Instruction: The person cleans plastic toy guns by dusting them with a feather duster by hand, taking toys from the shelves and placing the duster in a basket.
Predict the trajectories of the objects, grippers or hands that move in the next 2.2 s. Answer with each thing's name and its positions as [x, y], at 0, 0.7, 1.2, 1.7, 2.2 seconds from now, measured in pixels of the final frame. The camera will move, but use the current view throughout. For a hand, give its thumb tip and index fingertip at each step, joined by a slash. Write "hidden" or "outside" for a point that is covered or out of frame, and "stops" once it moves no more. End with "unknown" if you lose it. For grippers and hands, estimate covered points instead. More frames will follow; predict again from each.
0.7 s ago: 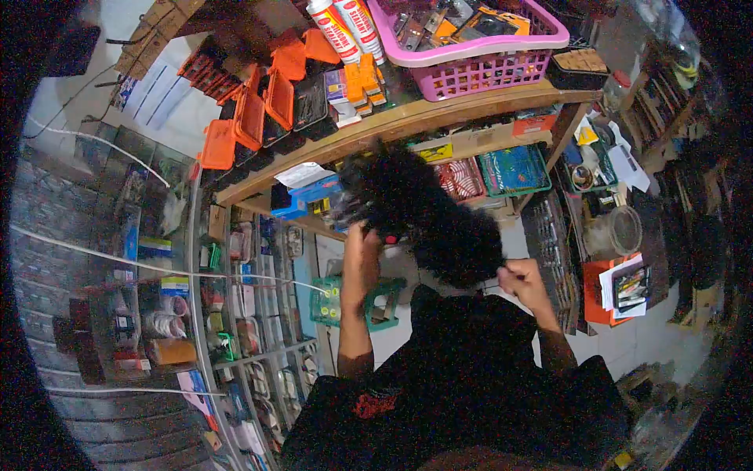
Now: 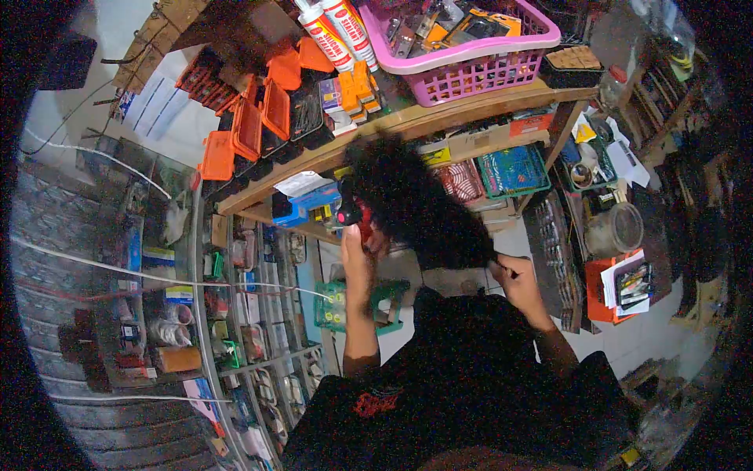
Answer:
black feather duster: [419, 207] [409, 220] [401, 239] [408, 236] [413, 228]
left hand: [344, 225]/[364, 226] [381, 234]/[376, 222] [387, 263]/[388, 239] [379, 244]/[373, 230] [387, 239]/[412, 231]
right hand: [495, 264]/[502, 274] [497, 268]/[495, 256] [493, 285]/[486, 269] [484, 283]/[484, 274] [500, 267]/[499, 260]

